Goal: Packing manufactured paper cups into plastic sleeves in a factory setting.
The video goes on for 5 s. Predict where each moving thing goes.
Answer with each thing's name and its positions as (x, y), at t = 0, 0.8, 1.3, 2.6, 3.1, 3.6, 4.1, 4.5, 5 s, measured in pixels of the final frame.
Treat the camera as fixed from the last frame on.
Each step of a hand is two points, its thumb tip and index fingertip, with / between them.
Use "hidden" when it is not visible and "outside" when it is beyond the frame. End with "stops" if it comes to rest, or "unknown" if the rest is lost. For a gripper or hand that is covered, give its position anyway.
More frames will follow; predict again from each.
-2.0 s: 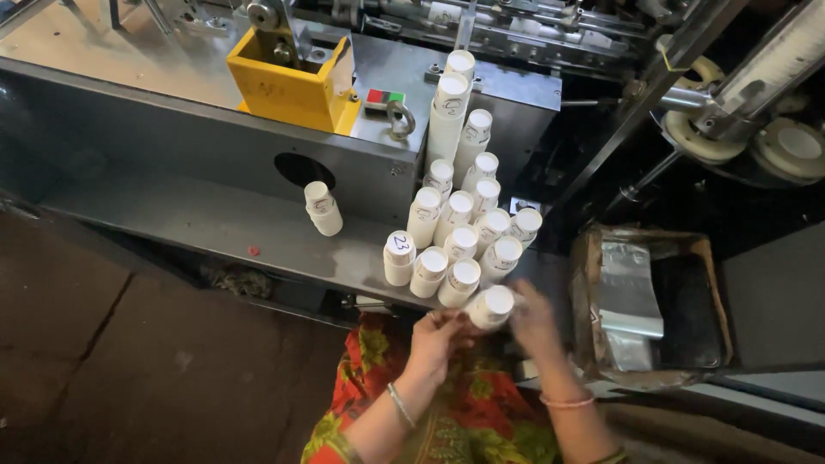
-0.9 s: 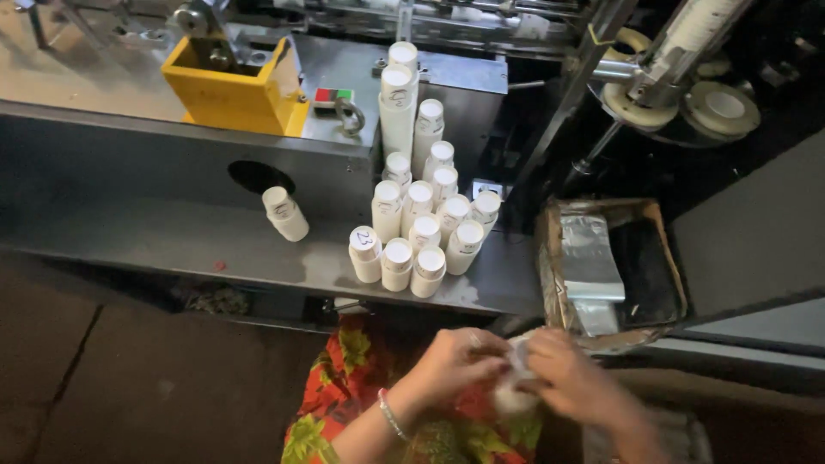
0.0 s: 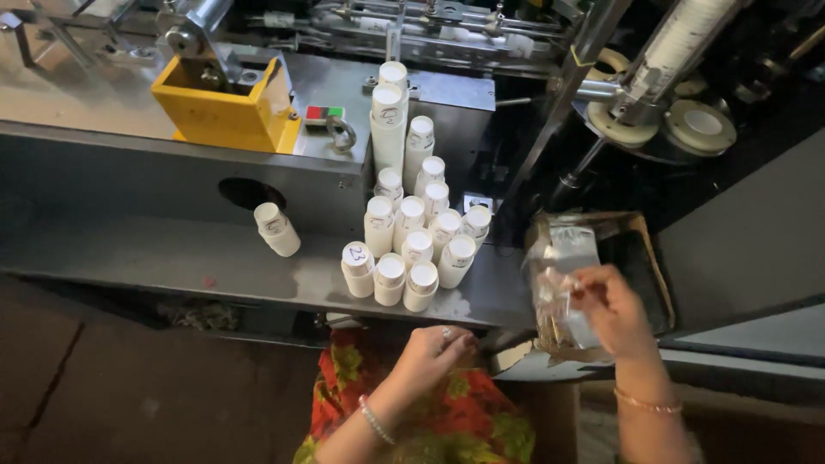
stack of white paper cups: (456, 259) (452, 268) (444, 294) (460, 337) (484, 406) (561, 419) hidden hidden hidden
clear plastic sleeve: (554, 290) (460, 388) (461, 383) (481, 329) (484, 405) (560, 415) hidden hidden hidden
clear plastic sleeve: hidden hidden hidden hidden hidden hidden (587, 273) (532, 317) (466, 383)
left hand: (466, 341)/(471, 337) (450, 360)/(449, 359) (455, 361)/(467, 341) (431, 331)/(433, 331) (468, 337)/(478, 342) (488, 369)/(492, 365) (472, 358)/(472, 358) (469, 337)/(469, 334) (457, 341)/(457, 347)
right hand: (580, 295)/(577, 284) (455, 272)/(466, 256) (466, 369)/(458, 345) (467, 316)/(469, 296) (497, 364)/(483, 350) (549, 403)/(560, 393) (573, 275)/(572, 269) (546, 324)/(548, 318) (484, 275)/(487, 264)

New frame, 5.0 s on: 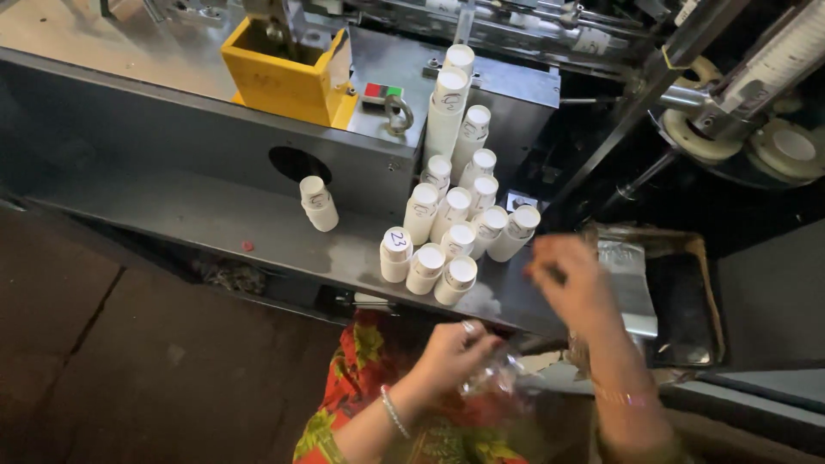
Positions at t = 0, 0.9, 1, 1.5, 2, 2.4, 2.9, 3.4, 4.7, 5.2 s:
stack of white paper cups: (514, 233) (514, 233) (514, 233) (514, 233) (514, 233) (486, 309) (501, 413) (523, 420) hidden hidden
clear plastic sleeve: (496, 379) (504, 383) (493, 384) (525, 397) (522, 349) (494, 306) (503, 408) (524, 412) hidden hidden
clear plastic sleeve: hidden hidden hidden hidden hidden hidden hidden hidden (516, 382) (472, 371)
left hand: (491, 336)/(491, 342) (487, 360)/(506, 343) (490, 356)/(498, 334) (482, 355)/(485, 361) (492, 344)/(495, 343) (459, 325)/(461, 319) (488, 322)/(489, 318) (526, 394)/(513, 380) (488, 327)/(489, 328) (464, 330)/(457, 328)
right hand: (531, 274)/(537, 262) (495, 370)/(490, 344) (504, 376)/(502, 362) (519, 360)/(509, 375) (517, 309)/(517, 311) (486, 305)/(488, 296) (492, 367)/(487, 358) (527, 419)/(550, 406) (525, 376)/(529, 374) (489, 238)/(499, 223)

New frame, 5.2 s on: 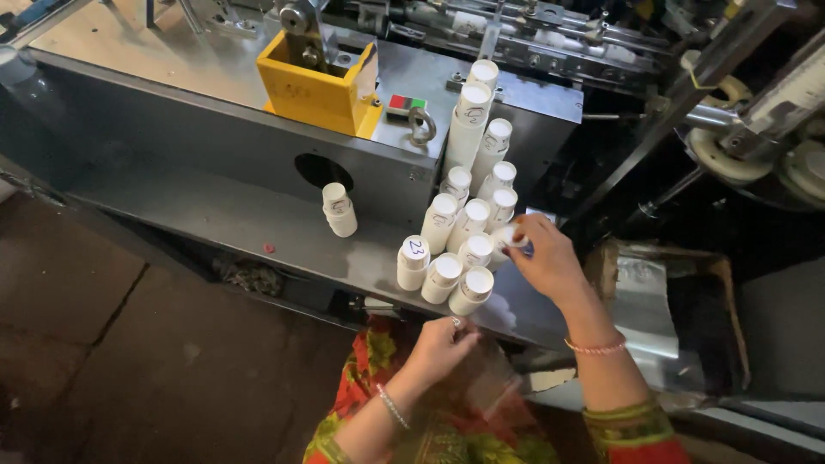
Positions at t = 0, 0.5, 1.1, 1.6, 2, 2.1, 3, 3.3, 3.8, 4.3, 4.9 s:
stack of white paper cups: (504, 242) (505, 305) (505, 305) (505, 305) (499, 366) (508, 381) (639, 463) hidden hidden hidden hidden
stack of white paper cups: (500, 209) (500, 209) (500, 209) (500, 209) (500, 209) (500, 209) (500, 209) (500, 209) (500, 209) (500, 209) (513, 265)
clear plastic sleeve: (487, 380) (483, 375) (528, 408) (536, 329) (514, 379) (508, 384) (637, 463) hidden hidden hidden hidden
clear plastic sleeve: hidden hidden hidden hidden hidden hidden hidden (637, 292) (616, 317) (498, 370) (479, 366)
left hand: (479, 338)/(472, 336) (470, 342)/(481, 334) (502, 378)/(501, 391) (485, 325)/(491, 321) (474, 335)/(477, 330) (483, 332)/(486, 327) (519, 358)/(520, 359) (519, 366)/(518, 364) (517, 342)/(518, 341) (478, 332)/(471, 338) (467, 324)/(466, 319)
right hand: (508, 247)/(519, 231) (535, 326)/(546, 306) (531, 371)/(524, 380) (546, 299)/(546, 299) (510, 320)/(511, 313) (517, 320)/(515, 313) (629, 427)/(631, 419) (638, 299)/(642, 288) (634, 335)/(642, 319) (526, 318)/(522, 308) (519, 264)/(532, 248)

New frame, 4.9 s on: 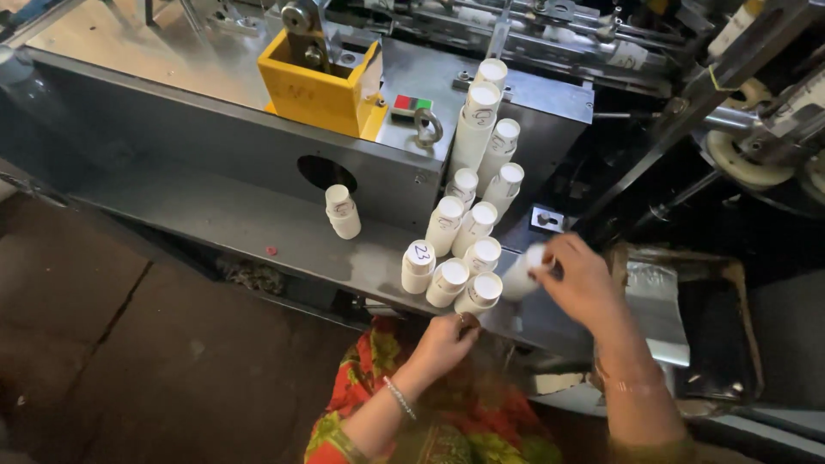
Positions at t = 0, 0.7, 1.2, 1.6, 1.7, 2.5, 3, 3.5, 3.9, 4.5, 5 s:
stack of white paper cups: (526, 272) (516, 309) (516, 309) (516, 309) (517, 319) (556, 429) outside hidden hidden hidden hidden
clear plastic sleeve: (490, 374) (520, 398) (532, 382) (547, 319) (531, 316) (551, 417) outside hidden hidden hidden hidden
clear plastic sleeve: hidden hidden hidden hidden hidden hidden hidden (650, 314) (557, 373) (512, 382) (493, 386)
left hand: (478, 331)/(477, 326) (516, 380)/(529, 360) (524, 396)/(517, 398) (491, 313)/(497, 313) (481, 327)/(484, 325) (563, 427)/(566, 393) (532, 364)/(534, 361) (527, 362)/(529, 359) (534, 348)/(537, 350) (501, 351)/(503, 348) (480, 352)/(477, 350)
right hand: (532, 271)/(546, 255) (529, 385)/(528, 380) (530, 345)/(530, 352) (539, 288)/(537, 280) (524, 313)/(523, 301) (591, 351)/(602, 349) (677, 364)/(666, 356) (661, 312)/(664, 307) (577, 382)/(578, 376) (540, 394)/(552, 394) (491, 265)/(499, 252)

